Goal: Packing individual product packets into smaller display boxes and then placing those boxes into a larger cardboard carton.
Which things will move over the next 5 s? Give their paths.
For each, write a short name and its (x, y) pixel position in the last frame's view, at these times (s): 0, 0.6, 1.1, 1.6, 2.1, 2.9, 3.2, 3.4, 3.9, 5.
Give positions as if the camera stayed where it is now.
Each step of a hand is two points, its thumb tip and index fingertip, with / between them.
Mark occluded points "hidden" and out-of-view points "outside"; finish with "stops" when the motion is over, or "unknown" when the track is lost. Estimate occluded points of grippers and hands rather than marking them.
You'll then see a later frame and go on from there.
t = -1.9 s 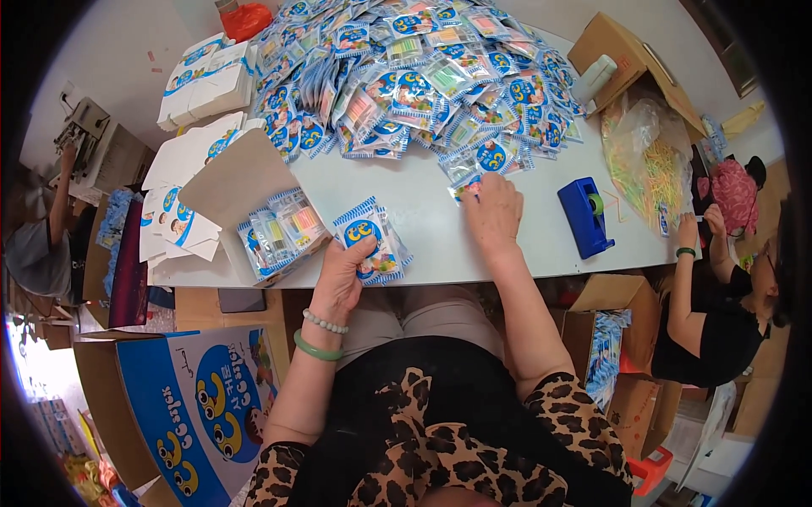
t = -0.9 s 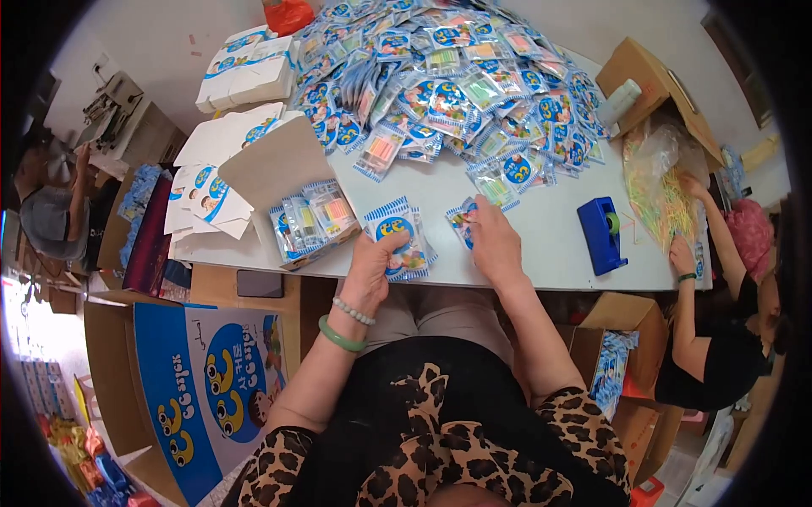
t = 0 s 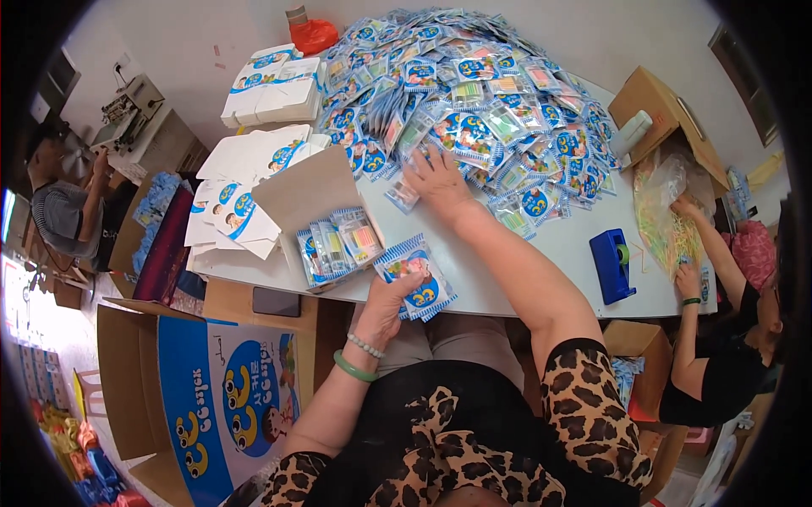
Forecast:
stack of blue candy packets: (415, 278) (412, 276) (412, 274) (413, 277) (413, 277) (414, 276) (414, 277) (417, 275) (424, 277) (445, 274)
blue packet of pink candy: (406, 190) (487, 266) (464, 248) (521, 247) (523, 252) (520, 218) (551, 203) (519, 262) (521, 260) hidden
blue candy packet: hidden hidden (542, 257) (525, 274) (525, 274) (525, 274) (525, 274) (525, 274) (520, 267) hidden
blue packet of orange candy: hidden (515, 221) (515, 221) (515, 221) (515, 221) (517, 219) (550, 203) (518, 259) (519, 260) hidden
left hand: (421, 273)/(419, 260) (414, 269)/(415, 260) (413, 269)/(415, 257) (412, 271)/(414, 258) (413, 271)/(414, 258) (416, 271)/(417, 258) (414, 270)/(416, 258) (419, 270)/(421, 258) (434, 271)/(431, 259) (436, 266)/(428, 248)
right hand: (422, 182)/(407, 166) (507, 265)/(502, 242) (480, 263)/(482, 252) (507, 264)/(511, 249) (523, 264)/(529, 250) (524, 234)/(532, 217) (542, 225)/(553, 210) (523, 275)/(530, 260) (514, 280)/(521, 262) (442, 287)/(445, 250)

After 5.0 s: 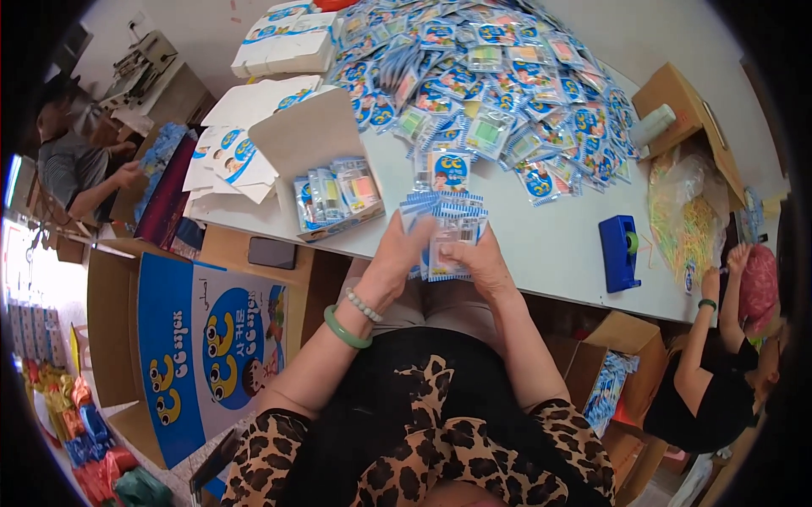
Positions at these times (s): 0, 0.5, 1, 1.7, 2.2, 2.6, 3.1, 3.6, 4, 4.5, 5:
white and blue display box: (325, 177) (325, 177) (358, 173) (357, 178) (356, 173) (348, 178) (351, 176) (350, 186) (368, 198) (370, 221) (367, 224)
stack of blue candy packets: (444, 236) (319, 209) (349, 187) (364, 194) (368, 185) (370, 196) (365, 191) (362, 197) (385, 212) hidden hidden
left hand: (436, 226)/(429, 208) (334, 202)/(328, 179) (357, 176)/(343, 155) (371, 186)/(329, 147) (354, 202)/(348, 169) (372, 224)/(366, 184) (373, 221)/(371, 189) (299, 174)/(303, 168) (348, 202)/(346, 182) (350, 218)/(357, 192) (378, 273)/(371, 223)
right hand: (439, 247)/(447, 211) (392, 182)/(401, 177) (394, 220)/(405, 229) (387, 231)/(401, 219) (379, 231)/(377, 211) (418, 210)/(415, 189) (388, 193)/(399, 168) (382, 195)/(391, 166) (400, 200)/(398, 167) (407, 207)/(404, 194) (421, 208)/(413, 199)

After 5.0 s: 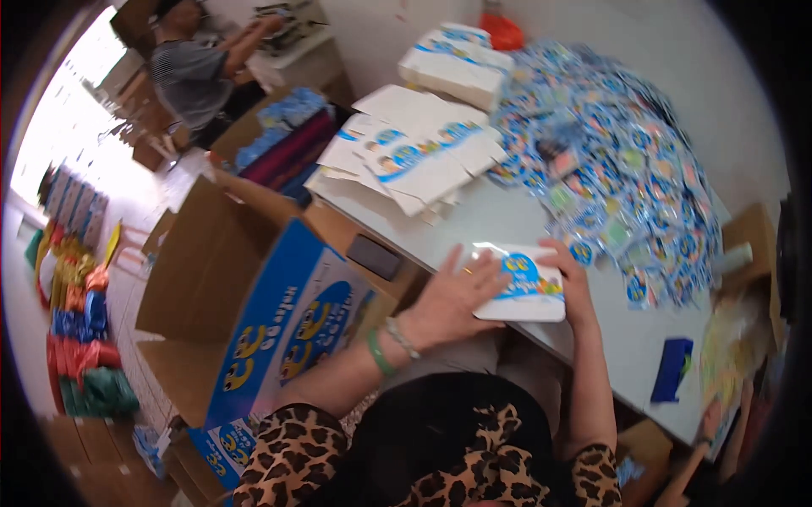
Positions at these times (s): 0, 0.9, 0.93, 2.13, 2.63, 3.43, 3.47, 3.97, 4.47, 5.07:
white and blue display box: (518, 283) (527, 258) (526, 256) (516, 256) (509, 256) (511, 248) (515, 248) (510, 247) (506, 246) (501, 246)
left hand: (492, 323)/(506, 277) (503, 278)/(518, 247) (502, 277)/(518, 247) (505, 281)/(502, 264) (482, 285)/(507, 262) (498, 278)/(512, 238) stops
right hand: (543, 278)/(539, 267) (544, 286)/(539, 265) (543, 285)/(539, 264) (525, 288)/(522, 267) (521, 294)/(521, 273) (640, 346)/(650, 337) (657, 356)/(666, 349) (672, 388)/(669, 390) (669, 405)/(669, 402) (657, 400)/(657, 402)

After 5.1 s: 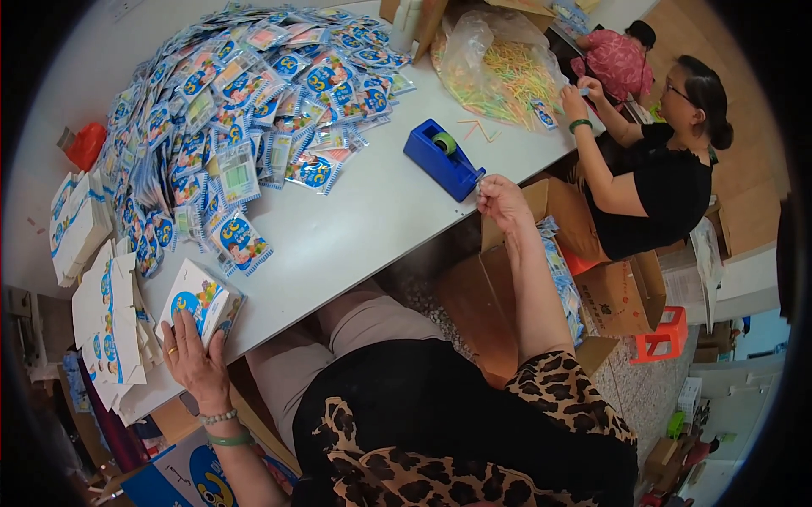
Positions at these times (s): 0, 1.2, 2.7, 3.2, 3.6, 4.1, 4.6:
white and blue display box: (199, 308) (192, 303) (101, 379) outside (190, 471) (236, 497) (247, 495)
left hand: (215, 332)/(182, 310) (218, 328)/(194, 315) (93, 392)/(81, 342) outside/(151, 490) (205, 476)/(172, 461) (251, 494)/(213, 480) (272, 494)/(234, 472)
right hand: (479, 183)/(482, 184) (223, 310)/(221, 297) (250, 259)/(253, 262) (271, 256)/(275, 256) (277, 244)/(280, 242) stops

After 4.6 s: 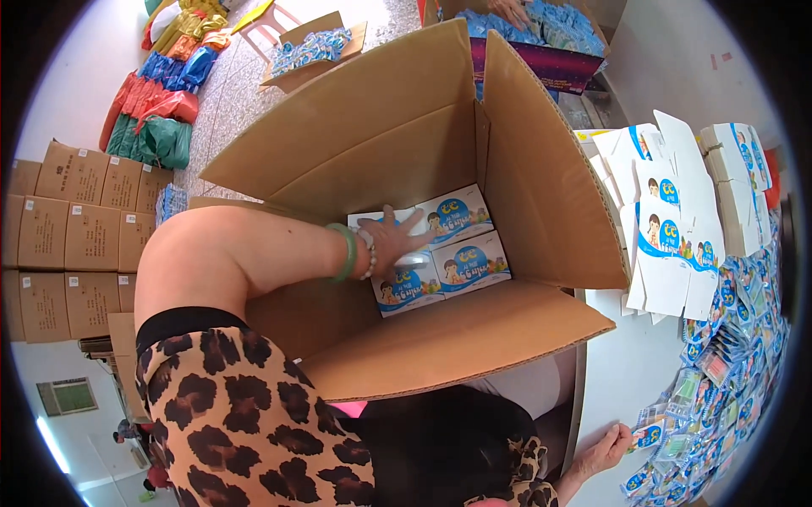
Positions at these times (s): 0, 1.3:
left hand: (388, 280)/(426, 235) (481, 180)/(505, 103)
right hand: (617, 429)/(616, 425) (625, 299)/(641, 264)

